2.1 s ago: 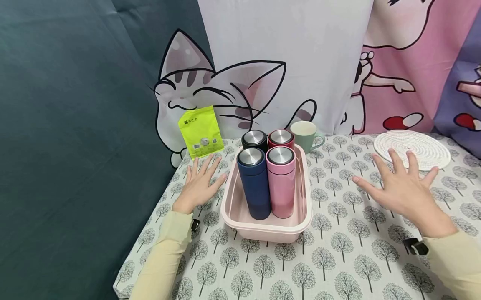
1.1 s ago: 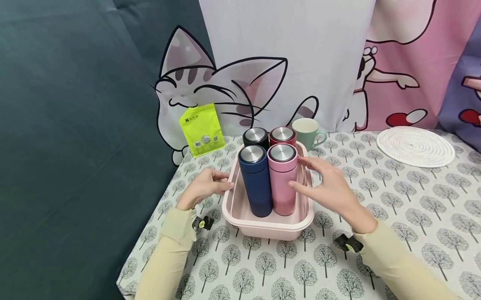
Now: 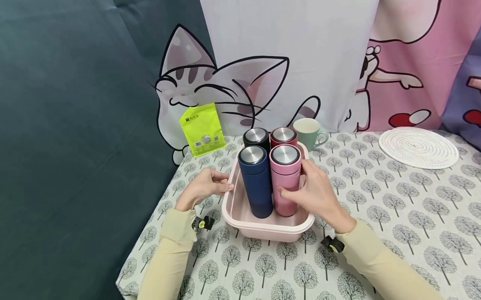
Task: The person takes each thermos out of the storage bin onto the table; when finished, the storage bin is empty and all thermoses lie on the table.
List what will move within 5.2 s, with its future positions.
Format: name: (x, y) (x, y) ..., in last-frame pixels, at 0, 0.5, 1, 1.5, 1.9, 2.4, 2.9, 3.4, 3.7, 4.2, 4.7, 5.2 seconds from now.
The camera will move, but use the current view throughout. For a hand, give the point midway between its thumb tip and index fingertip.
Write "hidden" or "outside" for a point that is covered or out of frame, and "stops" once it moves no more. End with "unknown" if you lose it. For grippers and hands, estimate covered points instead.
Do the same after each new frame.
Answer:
pink thermos: (286, 181) (285, 177) (289, 170) (301, 160) (312, 151) (332, 140) (345, 135) (346, 138) (344, 142) (339, 149) stops
right hand: (285, 178) (285, 174) (291, 168) (302, 155) (313, 147) (332, 139) (346, 133) (347, 137) (348, 141) (342, 146) stops

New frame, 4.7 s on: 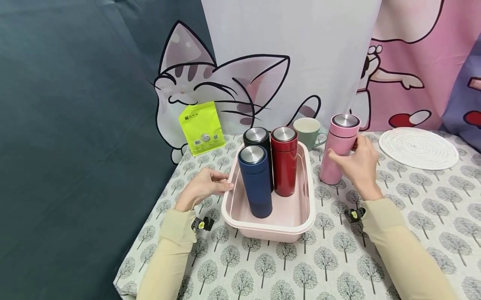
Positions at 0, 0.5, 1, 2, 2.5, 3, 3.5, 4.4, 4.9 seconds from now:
right hand: (341, 145) (340, 144) (348, 145) (343, 144) (319, 148) (300, 153) (283, 155) (285, 158) (290, 158)

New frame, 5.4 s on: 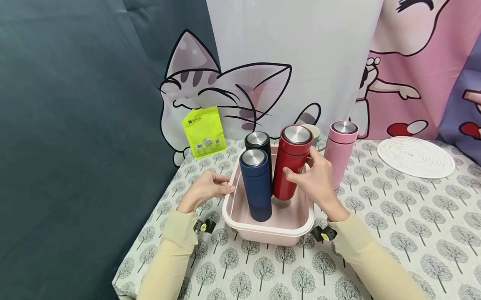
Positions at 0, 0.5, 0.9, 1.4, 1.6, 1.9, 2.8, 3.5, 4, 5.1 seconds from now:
red thermos: (290, 163) (294, 160) (300, 155) (318, 147) (326, 146) (335, 147) (351, 155) (358, 159) (367, 162) (374, 160)
right hand: (291, 159) (293, 157) (300, 155) (317, 151) (325, 152) (333, 154) (351, 157) (359, 156) (368, 159) (379, 157)

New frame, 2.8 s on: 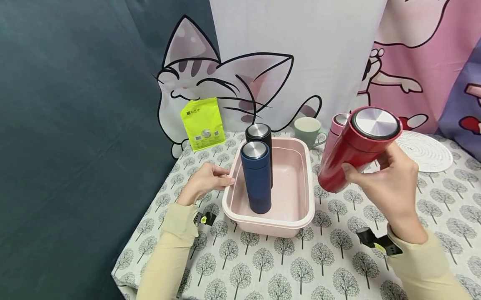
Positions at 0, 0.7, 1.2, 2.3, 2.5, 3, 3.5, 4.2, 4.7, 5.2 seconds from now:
red thermos: (356, 150) (361, 154) (369, 157) (377, 155) stops
right hand: (354, 152) (361, 151) (370, 154) (380, 151) (382, 150) (380, 150) (387, 148) (401, 160) (390, 165) (368, 169)

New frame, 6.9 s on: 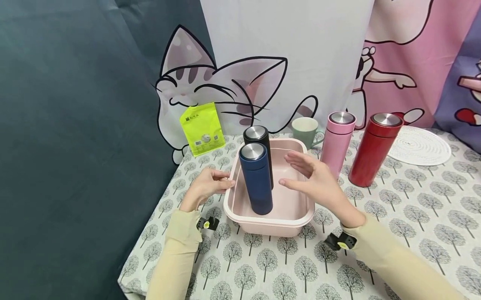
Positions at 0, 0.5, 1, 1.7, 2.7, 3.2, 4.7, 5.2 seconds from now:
navy blue thermos: (257, 179) (257, 179) (257, 179) (257, 180) (264, 178) (271, 176) (302, 164) (319, 156)
right hand: (284, 167) (270, 172) (261, 174) (255, 178) (264, 178) (271, 175) (303, 165) (318, 160)

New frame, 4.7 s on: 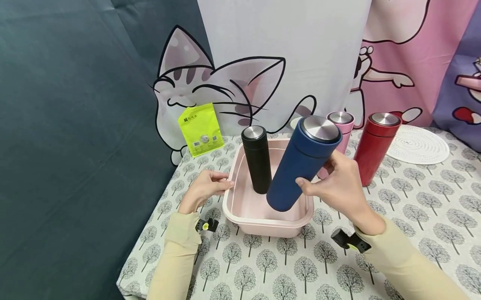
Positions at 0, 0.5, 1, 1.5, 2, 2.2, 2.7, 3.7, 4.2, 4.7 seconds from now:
navy blue thermos: (301, 164) (317, 156) (339, 149) (358, 148) (367, 153) (371, 152) (378, 157) (394, 159) (406, 158) (413, 154)
right hand: (302, 166) (316, 160) (340, 156) (360, 157) (369, 157) (373, 157) (379, 158) (395, 159) (407, 156) (415, 153)

